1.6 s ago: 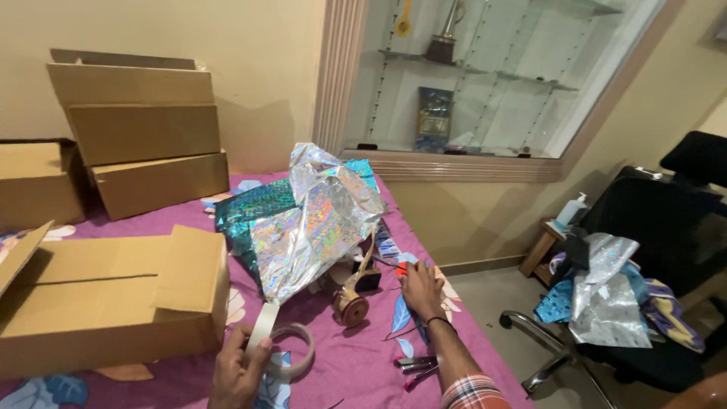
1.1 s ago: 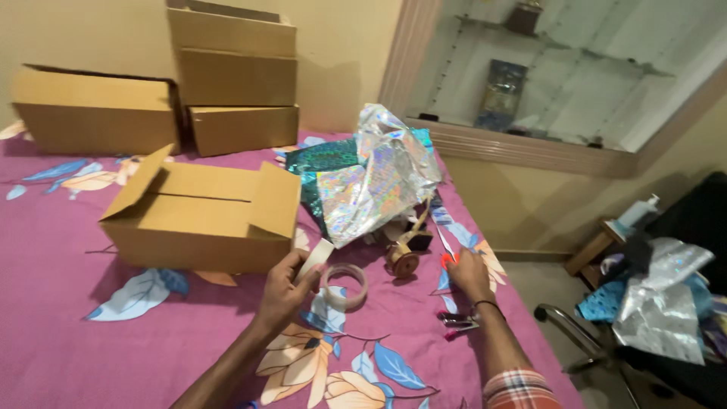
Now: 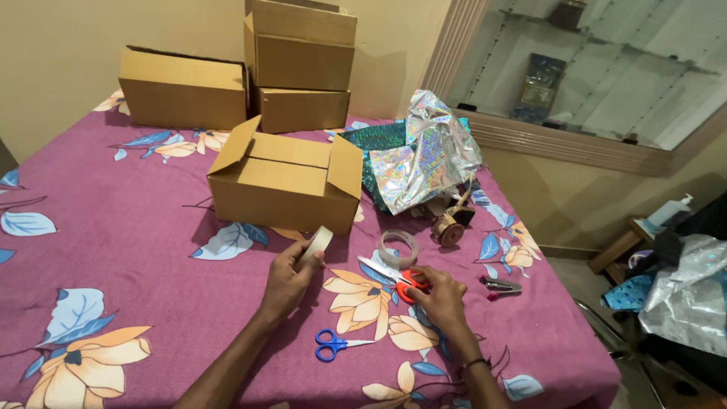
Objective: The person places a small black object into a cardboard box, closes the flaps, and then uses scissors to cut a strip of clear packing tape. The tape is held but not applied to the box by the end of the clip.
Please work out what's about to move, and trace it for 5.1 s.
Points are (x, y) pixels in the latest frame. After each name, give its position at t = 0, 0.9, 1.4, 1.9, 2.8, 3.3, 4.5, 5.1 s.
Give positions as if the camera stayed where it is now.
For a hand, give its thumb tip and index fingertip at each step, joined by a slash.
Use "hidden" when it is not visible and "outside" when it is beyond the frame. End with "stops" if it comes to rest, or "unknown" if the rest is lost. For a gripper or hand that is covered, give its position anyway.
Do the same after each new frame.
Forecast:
blue-handled scissors: (338, 344) (333, 333) (354, 293) (370, 290) (356, 333) (351, 335) (349, 292) (353, 291)
left hand: (319, 254)/(322, 257) (317, 255)/(319, 245) (300, 246)/(313, 236) (299, 245)/(312, 237) (304, 244)/(307, 237) (302, 241)/(304, 233) (299, 239)/(299, 237) (288, 234)/(297, 233)
right hand: (408, 289)/(413, 268) (334, 338)/(339, 321) (363, 289)/(356, 284) (378, 301)/(361, 283) (365, 293)/(353, 280) (353, 332)/(342, 320) (360, 293)/(349, 276) (363, 292)/(351, 281)

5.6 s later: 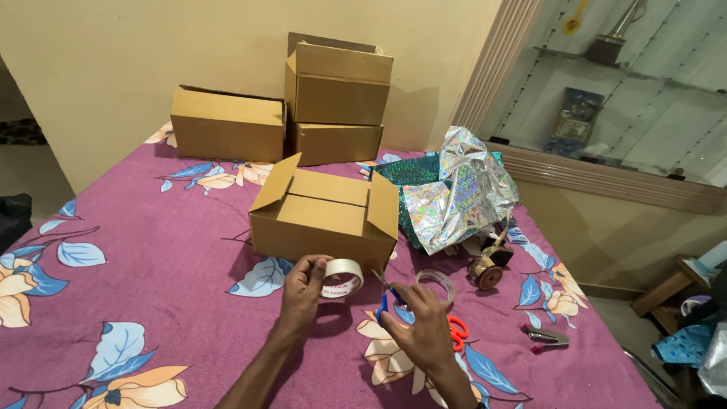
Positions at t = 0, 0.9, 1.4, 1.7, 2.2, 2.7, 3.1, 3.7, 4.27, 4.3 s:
whitish tape roll: (340, 278) (348, 267) (353, 268) (352, 268) (342, 252) (325, 242) (366, 273) (353, 281) (348, 274) (348, 273)
blue-handled scissors: (385, 294) (370, 293) (373, 292) (375, 293) (393, 285) (389, 287) (384, 275) (377, 269) (376, 282) (376, 281)
left hand: (322, 260)/(333, 261) (331, 254)/(344, 249) (341, 261)/(351, 256) (338, 261)/(348, 255) (355, 281)/(348, 254) (349, 273)/(346, 256) (361, 285)/(362, 267) (359, 282)/(355, 271) (344, 261)/(347, 248) (344, 261)/(347, 248)
right hand: (382, 316)/(393, 283) (366, 314)/(383, 272) (369, 315)/(387, 274) (370, 318)/(387, 273) (389, 309)/(399, 263) (377, 302)/(391, 268) (376, 277)/(380, 263) (372, 273)/(369, 253) (372, 302)/(384, 263) (372, 303)/(385, 264)

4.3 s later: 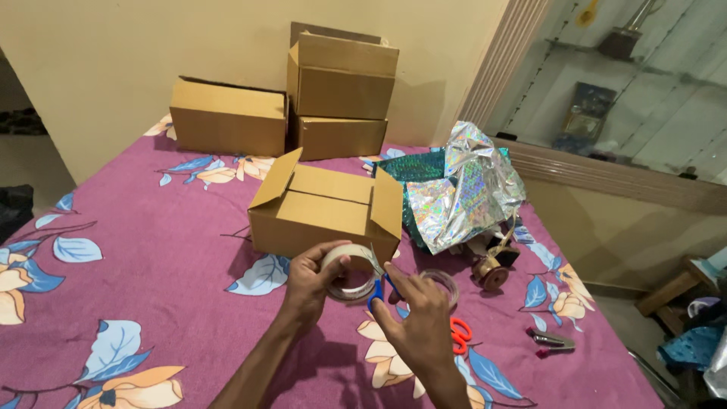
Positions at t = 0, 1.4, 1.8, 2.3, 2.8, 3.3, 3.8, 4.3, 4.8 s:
whitish tape roll: (350, 272) (351, 258) (347, 260) (347, 258) stops
blue-handled scissors: (378, 281) (379, 290) (381, 289) (394, 283) (385, 290) stops
left hand: (345, 260)/(348, 246) (355, 270)/(349, 250) (354, 273)/(348, 250) (353, 269)/(347, 245) (358, 264)/(352, 242) stops
right hand: (374, 303)/(388, 264) (374, 315)/(389, 273) (376, 314)/(392, 273) (388, 304)/(402, 268) (379, 312)/(395, 273) stops

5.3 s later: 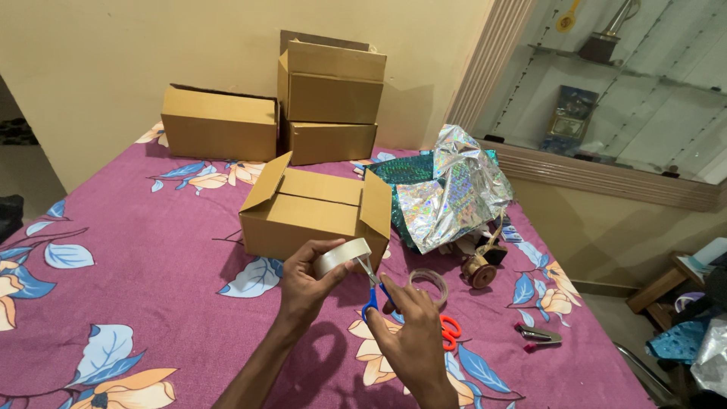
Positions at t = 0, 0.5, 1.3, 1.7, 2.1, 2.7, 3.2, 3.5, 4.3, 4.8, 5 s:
blue-handled scissors: (374, 289) (373, 289) (373, 289) (371, 290) (372, 291) (372, 291) (372, 292) (372, 292) (379, 288) (392, 276) (394, 272)
left hand: (349, 266)/(343, 246) (350, 267)/(342, 246) (354, 263)/(349, 245) (352, 264)/(347, 245) (353, 265)/(347, 245) (356, 268)/(350, 244) (356, 268)/(350, 243) (357, 268)/(349, 245) (350, 265)/(343, 243) (333, 263)/(329, 246) (337, 266)/(332, 248)
right hand: (370, 312)/(383, 274) (368, 312)/(383, 275) (368, 312)/(382, 273) (369, 314)/(381, 275) (368, 314)/(382, 274) (368, 315)/(384, 275) (367, 317)/(383, 277) (367, 318)/(384, 275) (372, 312)/(393, 272) (389, 298)/(403, 269) (385, 292)/(405, 262)

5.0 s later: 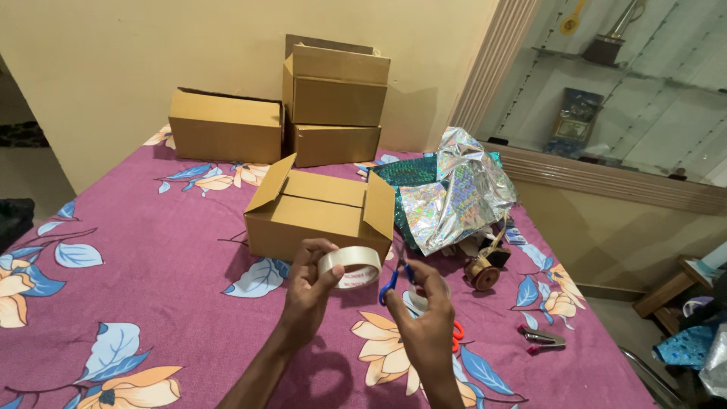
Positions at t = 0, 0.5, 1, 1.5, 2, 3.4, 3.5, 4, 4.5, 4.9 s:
whitish tape roll: (350, 267) (370, 272) (375, 276) (374, 275) (373, 280) (383, 290) (386, 291) (398, 289) (399, 289) (401, 283)
blue-handled scissors: (398, 274) (396, 259) (392, 253) (392, 251) (403, 248) (410, 249) (413, 248) (422, 246) stops
left hand: (341, 267)/(335, 249) (350, 275)/(365, 270) (361, 281)/(368, 292) (360, 285)/(366, 292) (355, 271)/(362, 284) (369, 286)/(379, 300) (369, 289)/(379, 302) (377, 306)/(405, 302) (377, 307)/(403, 308) (381, 305)/(406, 274)
right hand: (388, 293)/(408, 263) (393, 266)/(393, 244) (388, 262)/(390, 238) (390, 261)/(390, 238) (397, 255)/(396, 234) (410, 256)/(404, 238) (413, 253)/(410, 236) (426, 250)/(414, 237) (428, 249)/(417, 236) (433, 253)/(414, 247)

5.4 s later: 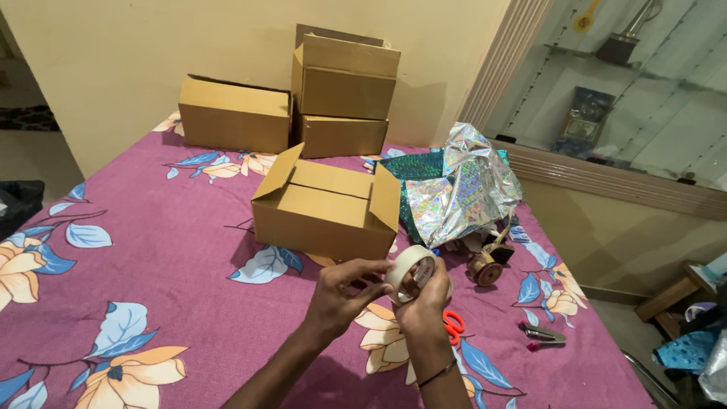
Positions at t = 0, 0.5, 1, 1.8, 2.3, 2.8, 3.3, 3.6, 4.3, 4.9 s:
whitish tape roll: (410, 275) (409, 278) (409, 281) (407, 282) (407, 282) (403, 277) (401, 276) (403, 277) (395, 276) (363, 233)
blue-handled scissors: (436, 251) (431, 251) (429, 252) (427, 253) (427, 252) (430, 242) (428, 240) (430, 238) (438, 244) (403, 262)
left hand: (388, 292)/(389, 267) (386, 294)/(387, 277) (389, 298)/(392, 273) (385, 301)/(386, 276) (384, 299)/(380, 291) (385, 281)/(398, 297) (383, 277)/(388, 296) (387, 291)/(395, 301) (383, 299)/(400, 303) (370, 255)/(378, 264)
right hand: (438, 258)/(423, 265) (433, 259)/(411, 257) (434, 259)/(409, 254) (432, 257)/(405, 254) (432, 259)/(408, 254) (438, 248)/(425, 235) (437, 244)/(424, 232) (437, 243)/(426, 229) (435, 249)/(444, 231) (403, 287)/(408, 247)

